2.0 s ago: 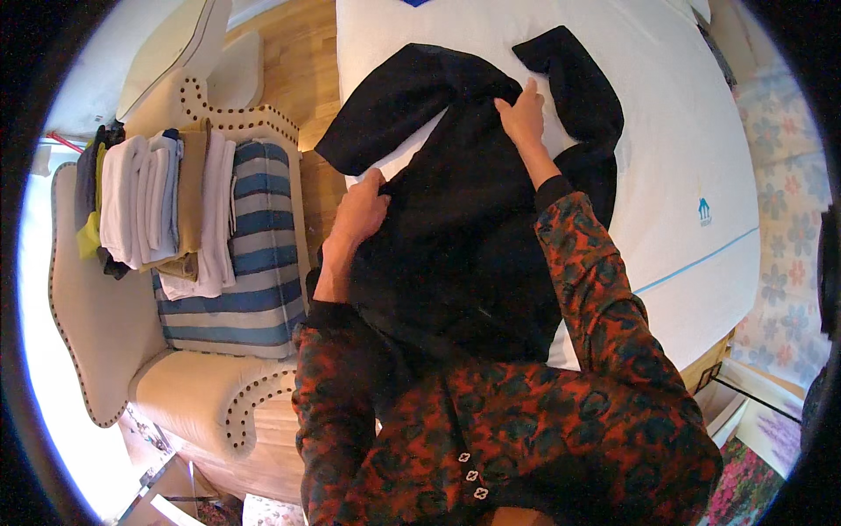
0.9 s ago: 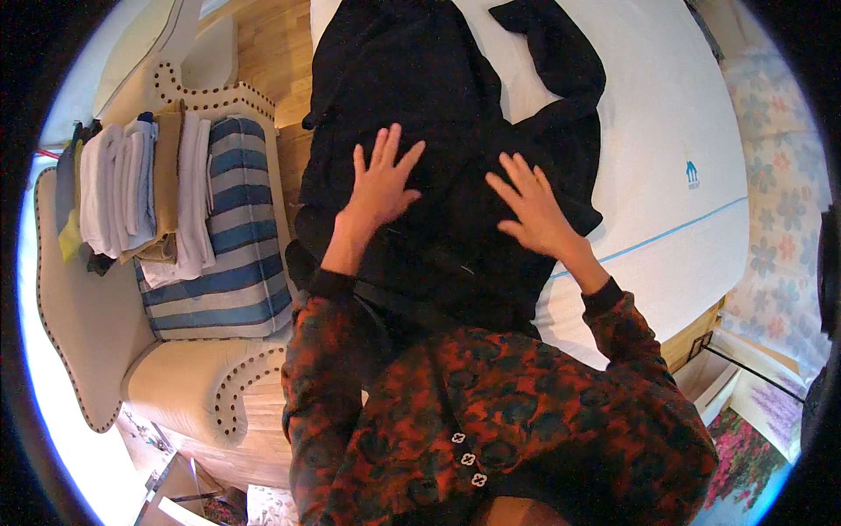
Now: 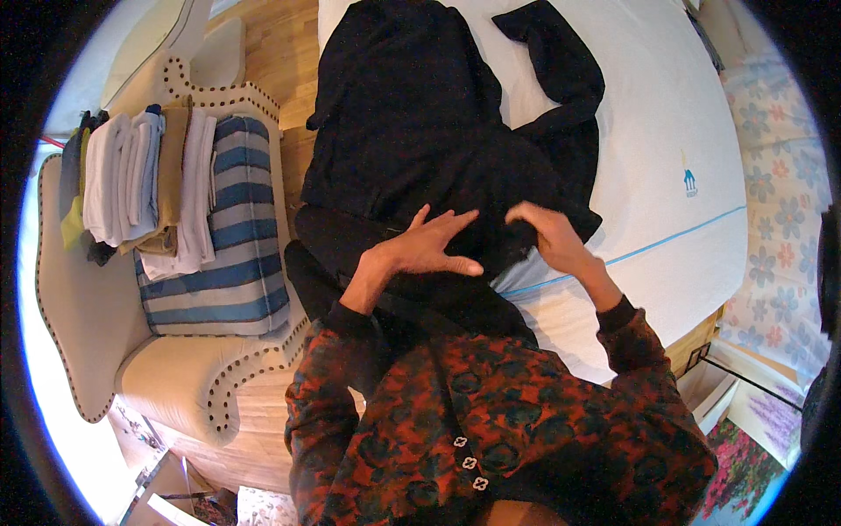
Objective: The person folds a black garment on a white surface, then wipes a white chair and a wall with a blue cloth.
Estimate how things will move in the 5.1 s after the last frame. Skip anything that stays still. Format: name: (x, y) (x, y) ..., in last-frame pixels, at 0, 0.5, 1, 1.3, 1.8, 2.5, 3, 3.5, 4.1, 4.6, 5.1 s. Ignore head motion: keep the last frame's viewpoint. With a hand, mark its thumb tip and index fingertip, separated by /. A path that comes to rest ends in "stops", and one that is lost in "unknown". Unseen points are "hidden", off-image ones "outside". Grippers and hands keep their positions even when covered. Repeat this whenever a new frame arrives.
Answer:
black trousers: (453, 158) (432, 117) (426, 139) (422, 136) (415, 135) (438, 145) (464, 163) (485, 195) (469, 226) (562, 268) (479, 118)
left hand: (475, 279)/(469, 216) (364, 188)/(363, 145) (353, 186)/(345, 178) (346, 180)/(335, 172) (366, 154)/(337, 121) (366, 177)/(365, 149) (445, 187)/(441, 183) (474, 228)/(474, 197) (427, 252)/(417, 241) (511, 264)/(507, 248) (446, 105)/(447, 75)
right hand: (536, 228)/(513, 221) (372, 146)/(364, 137) (378, 131)/(371, 122) (332, 108)/(330, 107) (354, 118)/(354, 110) (446, 122)/(441, 109) (488, 176)/(459, 146) (519, 205)/(544, 190) (502, 240)/(500, 203) (605, 295)/(644, 286) (530, 130)/(541, 95)

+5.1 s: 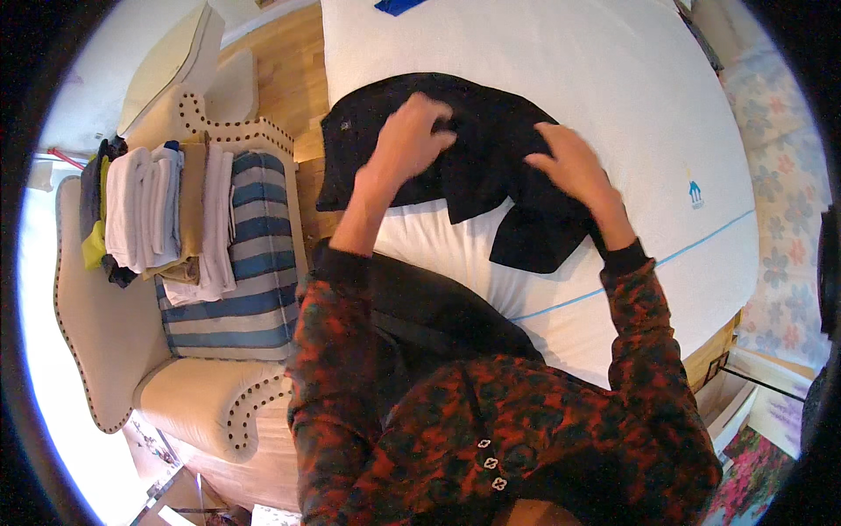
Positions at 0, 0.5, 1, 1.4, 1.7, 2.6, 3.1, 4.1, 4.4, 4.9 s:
black trousers: (480, 151) (461, 149) (462, 163) (451, 161) (451, 161) (441, 155) (425, 123) (445, 143) (441, 152) (441, 155)
left hand: (448, 141)/(447, 110) (370, 199)/(379, 162) (341, 193)/(353, 164) (383, 190)/(381, 170) (396, 125)/(412, 94) (371, 119)/(360, 101) (370, 31)/(373, 32) (403, 174)/(401, 165) (383, 185)/(386, 176) (380, 158)/(371, 146)
right hand: (530, 158)/(539, 122) (522, 182)/(503, 166) (536, 236)/(519, 208) (507, 186)/(479, 159) (478, 155)/(481, 125) (450, 103)/(459, 94) (465, 81)/(474, 84) (480, 123)/(482, 123) (475, 145)/(481, 146) (477, 119)/(472, 116)

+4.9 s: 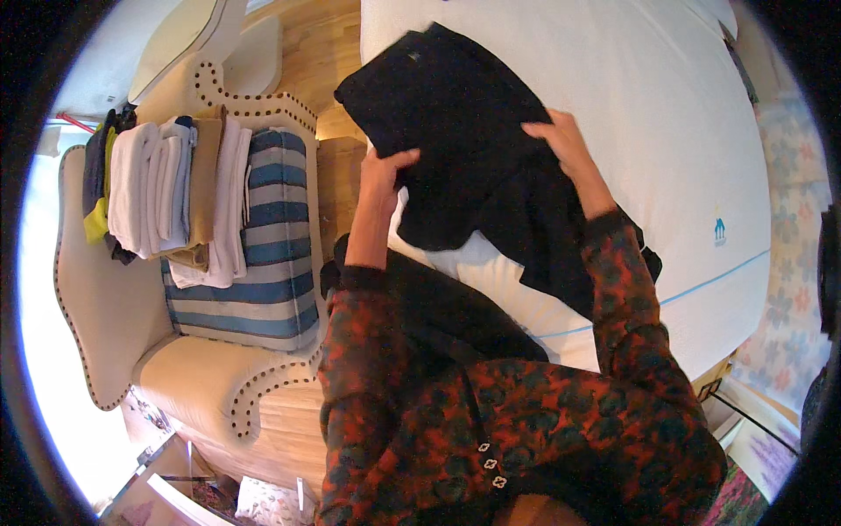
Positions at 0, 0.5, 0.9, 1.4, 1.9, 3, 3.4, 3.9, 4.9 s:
black trousers: (486, 164) (488, 193) (497, 150) (501, 160) (506, 159) (515, 192) (505, 157) (496, 136) (505, 146)
left hand: (416, 153)/(406, 137) (398, 142)/(400, 136) (420, 64)/(402, 43) (426, 140)/(412, 140) (436, 83)/(425, 75) (438, 168)/(426, 164) (423, 137)/(416, 121) (445, 132)/(446, 119) (448, 161)/(418, 161)
right hand: (525, 127)/(519, 121) (505, 129)/(526, 110) (537, 74)/(550, 62) (542, 144)/(548, 136) (531, 81)/(542, 73) (548, 144)/(551, 141) (535, 89)/(541, 70) (536, 92)/(552, 75) (549, 155)/(574, 120)

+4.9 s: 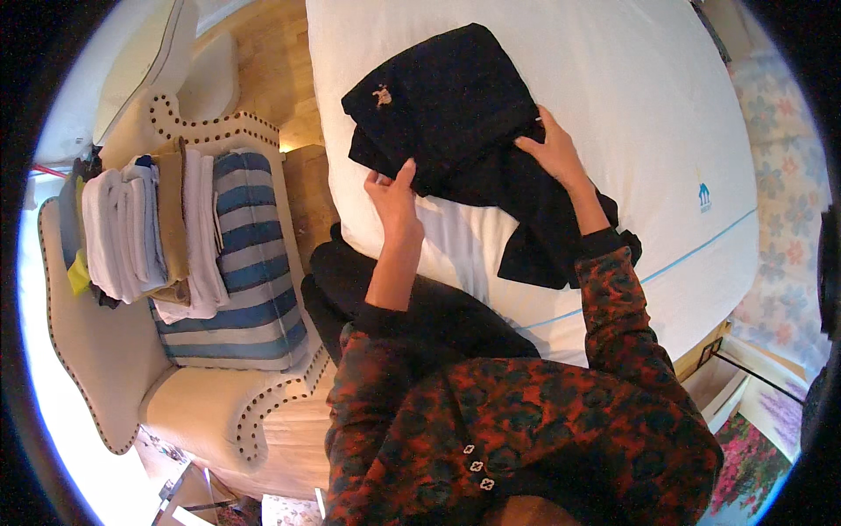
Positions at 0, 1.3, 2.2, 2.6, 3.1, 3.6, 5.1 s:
black trousers: (467, 138) (443, 143) (436, 150) stops
left hand: (411, 160)/(382, 164) (391, 165)/(424, 147) (450, 195)/(430, 177) (436, 226)/(412, 202) (412, 199)/(421, 192) (403, 176)/(393, 161) (431, 212)/(422, 198)
right hand: (516, 140)/(539, 100) (488, 193)/(482, 182) (499, 193)/(486, 190) (486, 257)/(474, 245) (462, 83)/(441, 83) (456, 84)/(456, 79) (471, 177)/(461, 172)

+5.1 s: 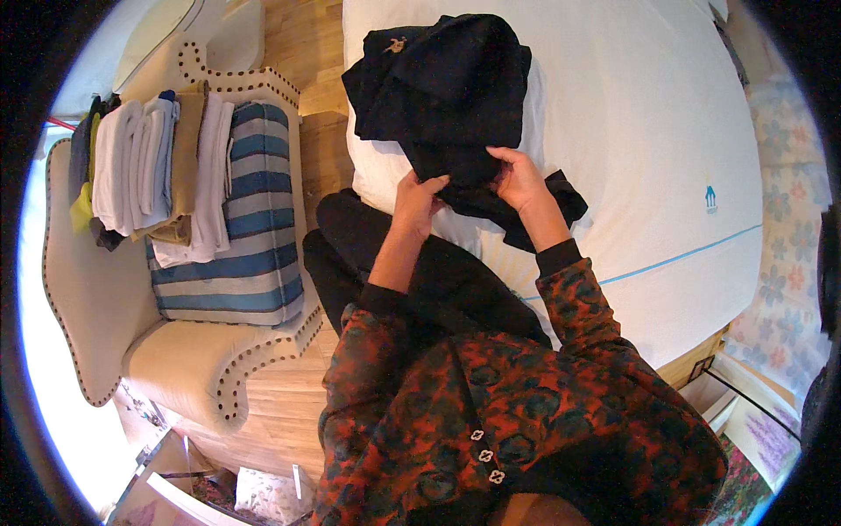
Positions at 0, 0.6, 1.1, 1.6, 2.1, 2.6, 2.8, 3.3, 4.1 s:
black trousers: (453, 112) (458, 111) (453, 126) (451, 132) (453, 150) (439, 147) (443, 151) (444, 149) (452, 143)
left hand: (447, 171)/(439, 160) (450, 177)/(449, 179) (454, 188)/(455, 183) (437, 190)/(442, 186) (402, 221)/(400, 222) (402, 172)/(380, 157) (408, 170)/(383, 145) (401, 155)/(383, 146) (383, 111)/(380, 116)
right hand: (489, 143)/(480, 139) (502, 148)/(504, 160) (458, 253)/(465, 222) (474, 202)/(469, 202) (508, 237)/(521, 228) (457, 146)/(436, 122) (472, 129)/(448, 115) (500, 142)/(472, 119) (438, 155)/(424, 114)

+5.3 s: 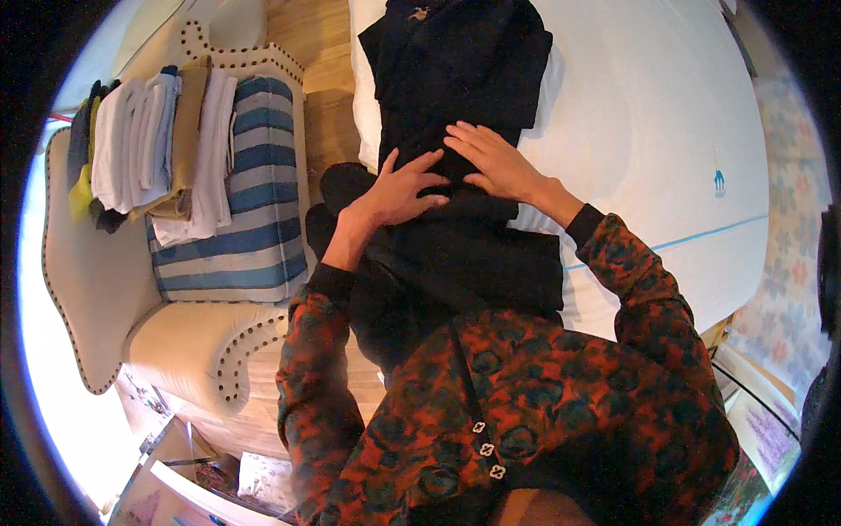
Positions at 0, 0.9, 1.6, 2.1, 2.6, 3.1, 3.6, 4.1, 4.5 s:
left hand: (442, 200)/(445, 180) (491, 272)/(500, 258) (408, 193)/(416, 179) (397, 205)/(397, 203) (402, 168)/(396, 184) (412, 172)/(402, 131) (453, 187)/(451, 139) (451, 155)/(446, 130) (435, 147)/(430, 126)
right hand: (468, 175)/(448, 142) (457, 173)/(442, 156) (488, 147)/(472, 149) (485, 175)/(473, 185) (482, 182)/(495, 178) (451, 210)/(447, 156) (458, 120)/(446, 94) (461, 69)/(455, 47) (449, 160)/(444, 154)

